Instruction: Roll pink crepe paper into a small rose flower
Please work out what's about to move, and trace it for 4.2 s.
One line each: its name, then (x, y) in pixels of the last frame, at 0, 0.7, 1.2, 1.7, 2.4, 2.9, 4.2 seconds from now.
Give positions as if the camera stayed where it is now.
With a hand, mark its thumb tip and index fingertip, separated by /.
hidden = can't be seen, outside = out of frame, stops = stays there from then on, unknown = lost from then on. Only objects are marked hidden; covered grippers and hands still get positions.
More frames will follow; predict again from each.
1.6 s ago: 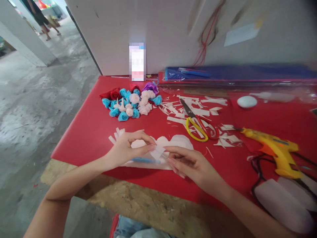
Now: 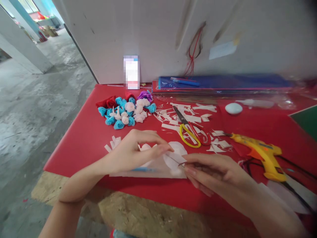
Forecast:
left hand: (167, 147)/(173, 155) (174, 162)/(173, 164) (176, 160)/(171, 161) (171, 148)/(167, 151) (170, 155)/(172, 159) (171, 153)/(171, 157) (172, 157)/(169, 161)
right hand: (182, 168)/(173, 165) (181, 172)/(172, 169) (177, 161)/(176, 165) (180, 159)/(185, 165) (178, 165)/(183, 165) (175, 164)/(182, 169) (181, 163)/(179, 171)

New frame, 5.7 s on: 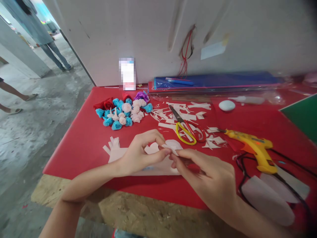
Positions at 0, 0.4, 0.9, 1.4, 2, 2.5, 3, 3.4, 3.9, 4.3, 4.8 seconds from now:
left hand: (171, 151)/(165, 155) (173, 155)/(163, 158) (173, 155)/(163, 159) (171, 153)/(160, 159) (172, 155)/(161, 160) (174, 151)/(169, 153) (174, 151)/(175, 152) (175, 151)/(174, 150) (175, 153)/(170, 153) (174, 153)/(167, 154) (170, 153)/(164, 154)
right hand: (178, 153)/(172, 160) (170, 158)/(170, 168) (172, 161)/(169, 166) (176, 155)/(171, 162) (176, 157)/(171, 164) (175, 153)/(171, 160) (171, 151)/(171, 162) (173, 154)/(164, 155) (174, 154)/(166, 159) (174, 156)/(166, 161) (174, 155)/(168, 163)

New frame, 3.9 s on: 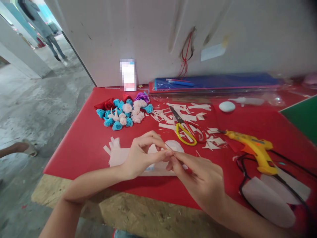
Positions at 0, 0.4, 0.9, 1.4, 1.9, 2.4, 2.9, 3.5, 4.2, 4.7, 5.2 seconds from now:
small pink crepe paper piece (rose core): (171, 151) (170, 151) (170, 152) (169, 148) (171, 146) (174, 144) (173, 147) (174, 151) (174, 151) (172, 148) (173, 139)
left hand: (175, 153)/(170, 154) (175, 154)/(168, 154) (170, 153)/(165, 154) (170, 148)/(159, 153) (170, 144)/(160, 149) (168, 142)/(171, 141) (171, 149)/(174, 152) (171, 151)/(175, 154) (172, 150)/(175, 155) (171, 148)/(172, 151) (156, 136)/(157, 138)
right hand: (175, 154)/(167, 159) (174, 156)/(166, 161) (174, 155)/(168, 164) (182, 159)/(170, 151) (182, 159)/(169, 152) (185, 151)/(176, 150) (182, 150)/(174, 150) (183, 151)/(179, 158) (174, 154)/(174, 155) (181, 149)/(176, 154) (178, 140)/(174, 144)

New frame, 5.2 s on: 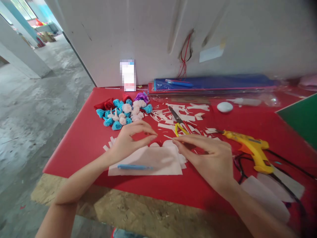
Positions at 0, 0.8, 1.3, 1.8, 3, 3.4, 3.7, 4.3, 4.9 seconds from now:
small pink crepe paper piece (rose core): (172, 139) (162, 175) (163, 177) (160, 154) (171, 144) stops
pink crepe paper petal: (154, 147) (154, 147) (146, 148) (154, 147) (169, 144) stops
left hand: (155, 136)/(156, 138) (142, 148)/(144, 147) (142, 142)/(143, 145) (146, 143)/(147, 145) (170, 145)/(172, 146) (168, 142)/(171, 145) stops
right hand: (176, 139)/(173, 143) (170, 172)/(164, 177) (171, 174)/(165, 177) (163, 154)/(161, 157) (171, 147)/(171, 148) (171, 148)/(172, 146) (170, 148)/(171, 145) (170, 147)/(174, 149) (170, 149)/(172, 148)

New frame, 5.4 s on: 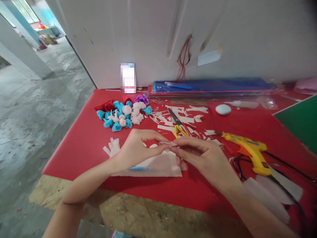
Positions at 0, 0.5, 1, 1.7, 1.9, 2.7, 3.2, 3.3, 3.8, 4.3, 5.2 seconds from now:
small pink crepe paper piece (rose core): (169, 144) (169, 145) (174, 145) (175, 153) (175, 153) hidden hidden hidden hidden hidden hidden
pink crepe paper petal: (168, 145) (169, 145) (174, 143) (173, 146) (173, 147) (171, 146) (168, 150) (168, 149) (169, 148) (174, 153) (176, 151)
left hand: (167, 145)/(171, 146) (167, 147)/(171, 147) (168, 144)/(170, 145) (182, 153)/(171, 154) (180, 150)/(171, 153) (171, 149)/(168, 151) (167, 150)/(167, 153) (167, 148)/(167, 152) (168, 148)/(168, 153) (169, 150)/(173, 155) (171, 153)/(174, 157)
right hand: (169, 150)/(170, 150) (168, 150)/(169, 149) (173, 149)/(176, 150) (172, 152)/(172, 159) (172, 152)/(172, 156) (172, 154)/(171, 157) (174, 150)/(171, 157) (176, 149)/(171, 154) (177, 149)/(174, 154) (184, 153)/(179, 161) (173, 156)/(175, 163)

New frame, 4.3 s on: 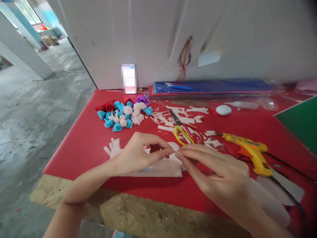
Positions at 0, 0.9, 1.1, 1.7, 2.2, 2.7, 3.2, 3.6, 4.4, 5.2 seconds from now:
left hand: (170, 149)/(173, 155) (172, 153)/(174, 157) (171, 150)/(174, 154) (173, 149)/(173, 142) (173, 153)/(169, 147) (172, 155)/(173, 148) (173, 155)/(174, 150) (173, 154)/(174, 153) (175, 150)/(173, 149) (176, 155)/(178, 154)
right hand: (185, 153)/(180, 161) (174, 156)/(175, 162) (174, 155)/(176, 161) (177, 149)/(176, 159) (176, 151)/(173, 155) (178, 152)/(176, 159) (178, 151)/(176, 162) (177, 152)/(176, 163) (180, 151)/(175, 157) (175, 153)/(176, 164)

